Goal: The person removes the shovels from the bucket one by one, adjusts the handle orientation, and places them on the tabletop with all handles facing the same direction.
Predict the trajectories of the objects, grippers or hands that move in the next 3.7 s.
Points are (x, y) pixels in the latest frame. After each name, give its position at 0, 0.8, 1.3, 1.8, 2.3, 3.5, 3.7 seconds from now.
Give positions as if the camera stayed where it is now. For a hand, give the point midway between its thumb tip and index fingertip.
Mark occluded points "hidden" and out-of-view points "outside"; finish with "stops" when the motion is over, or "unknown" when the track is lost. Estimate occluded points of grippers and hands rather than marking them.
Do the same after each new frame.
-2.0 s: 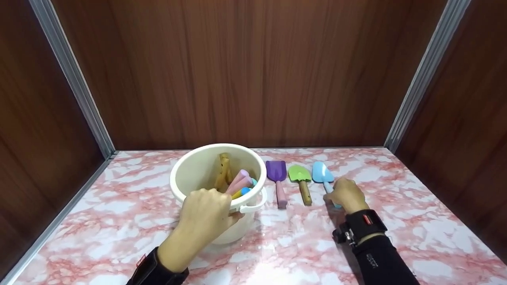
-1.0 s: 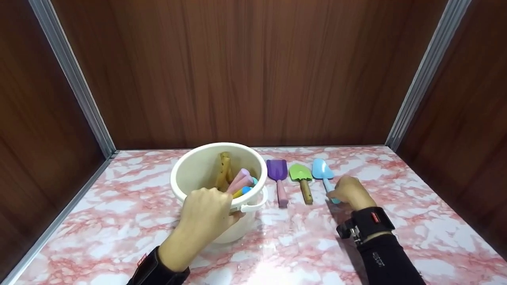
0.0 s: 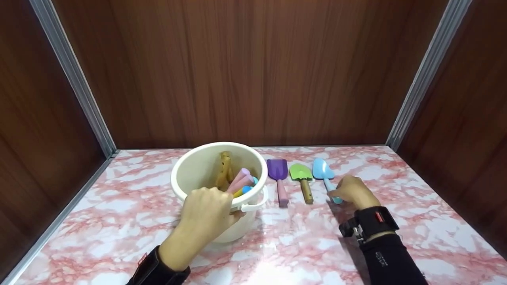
right hand: (337, 194) (339, 166) (309, 156) (241, 167) (236, 185) (233, 187) unknown

